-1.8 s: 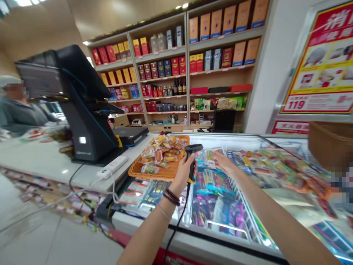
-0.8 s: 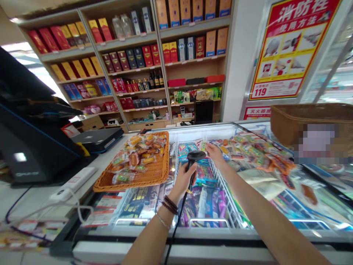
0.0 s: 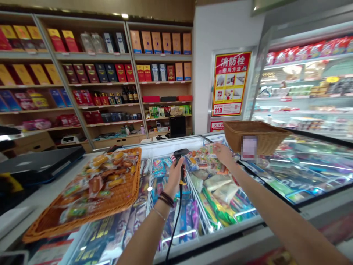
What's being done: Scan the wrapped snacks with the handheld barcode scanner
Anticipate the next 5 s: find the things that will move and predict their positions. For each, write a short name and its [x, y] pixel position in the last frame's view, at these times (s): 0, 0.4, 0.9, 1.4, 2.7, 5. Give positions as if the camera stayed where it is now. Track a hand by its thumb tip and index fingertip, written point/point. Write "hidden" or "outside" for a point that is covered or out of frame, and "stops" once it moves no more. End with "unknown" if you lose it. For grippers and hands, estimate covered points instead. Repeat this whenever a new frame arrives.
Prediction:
black handheld barcode scanner: [180, 159] [148, 162] [75, 195] [79, 196] [161, 174] [164, 177]
clear-wrapped orange snack: hidden hidden hidden [111, 179] [174, 162] hidden
left hand: [186, 155]/[183, 165] [154, 158]/[153, 165] [81, 184]/[83, 200] [90, 184]/[87, 201] [165, 172]/[165, 180] [169, 179]/[168, 186]
right hand: [212, 148]/[211, 145] [187, 145]/[185, 139] unknown

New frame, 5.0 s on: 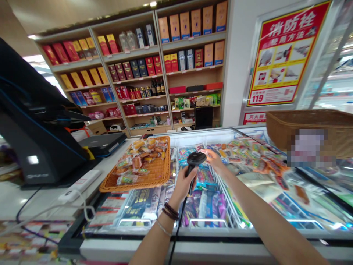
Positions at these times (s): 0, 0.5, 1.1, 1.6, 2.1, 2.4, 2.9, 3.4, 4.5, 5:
black handheld barcode scanner: [194, 164] [194, 165] [213, 157] [152, 153] [135, 159] [133, 159] [134, 161] [139, 158] [191, 165] [191, 166]
clear-wrapped orange snack: hidden [203, 152] [242, 140] hidden hidden hidden hidden hidden hidden hidden
clear-wrapped snack with green label: hidden hidden hidden hidden hidden hidden [157, 154] [162, 159] [202, 151] [202, 151]
left hand: [200, 167]/[197, 174] [200, 165]/[197, 173] [221, 155]/[215, 163] [158, 150]/[157, 158] [140, 153]/[140, 163] [138, 155]/[140, 162] [138, 154]/[140, 164] [144, 151]/[144, 160] [196, 164]/[193, 173] [196, 166]/[192, 174]

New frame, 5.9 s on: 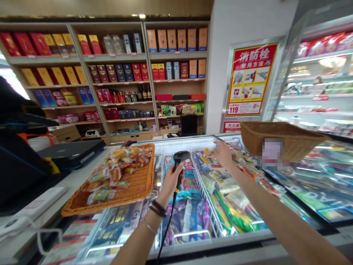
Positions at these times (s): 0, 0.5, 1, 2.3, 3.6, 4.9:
black handheld barcode scanner: [179, 163] [113, 167] [93, 177] [170, 169] [171, 171] [119, 161]
red-orange wrapped snack: hidden hidden [118, 177] hidden [184, 165] hidden
left hand: [186, 161]/[182, 169] [120, 163]/[120, 173] [99, 170]/[101, 183] [176, 168]/[175, 177] [177, 171]/[173, 180] [127, 157]/[127, 167]
right hand: [214, 149]/[212, 143] [157, 151]/[153, 145] [124, 181]/[117, 181] unknown

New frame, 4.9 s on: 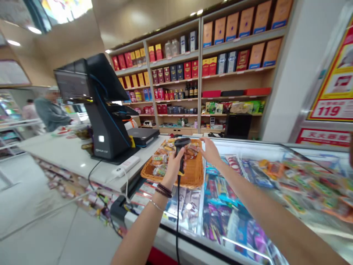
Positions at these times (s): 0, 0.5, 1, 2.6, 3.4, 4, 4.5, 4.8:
black handheld barcode scanner: [180, 148] [161, 153] [161, 155] [224, 174] [229, 167] [239, 167] [173, 150] [162, 155]
clear-wrapped snack with green label: hidden [171, 158] [171, 165] [236, 161] [266, 166] [290, 169] hidden hidden
left hand: [188, 146]/[184, 155] [166, 150]/[165, 160] [166, 150]/[165, 160] [232, 175]/[223, 183] [239, 168]/[230, 177] [252, 167]/[241, 175] [180, 147]/[176, 157] [166, 152]/[165, 162]
right hand: [200, 147]/[197, 139] [170, 165]/[170, 160] [168, 171]/[168, 167] [235, 158]/[233, 158] unknown

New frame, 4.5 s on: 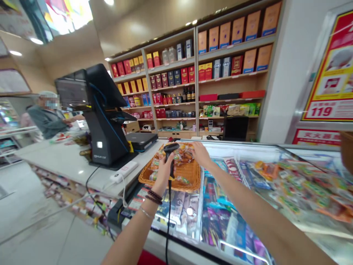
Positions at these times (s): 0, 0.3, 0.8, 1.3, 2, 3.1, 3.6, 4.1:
black handheld barcode scanner: [170, 154] [159, 159] [170, 161] [220, 170] [219, 177] [221, 180] [220, 178] [225, 168]
clear-wrapped snack with yellow-green label: hidden [177, 154] [186, 161] [204, 163] [231, 164] [231, 165] [233, 164] [272, 158]
left hand: [176, 151]/[173, 161] [163, 156]/[162, 166] [176, 157]/[172, 166] [227, 169]/[221, 177] [227, 178]/[219, 186] [230, 181]/[221, 188] [229, 180]/[220, 187] [235, 169]/[227, 176]
right hand: [192, 149]/[187, 144] [181, 163]/[174, 156] [181, 168]/[181, 161] unknown

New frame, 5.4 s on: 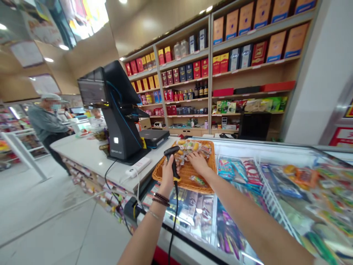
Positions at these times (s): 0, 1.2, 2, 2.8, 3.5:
black handheld barcode scanner: [171, 157] [236, 167] [242, 174] [250, 169] [240, 161]
clear-wrapped reddish snack: [189, 155] [253, 171] [257, 173] hidden hidden
left hand: [174, 153]/[177, 164] [247, 168]/[239, 177] [255, 180]/[245, 186] [265, 172]/[253, 181] [253, 162]/[243, 171]
right hand: [193, 160]/[186, 158] [249, 169]/[251, 164] [252, 171]/[255, 166] unknown

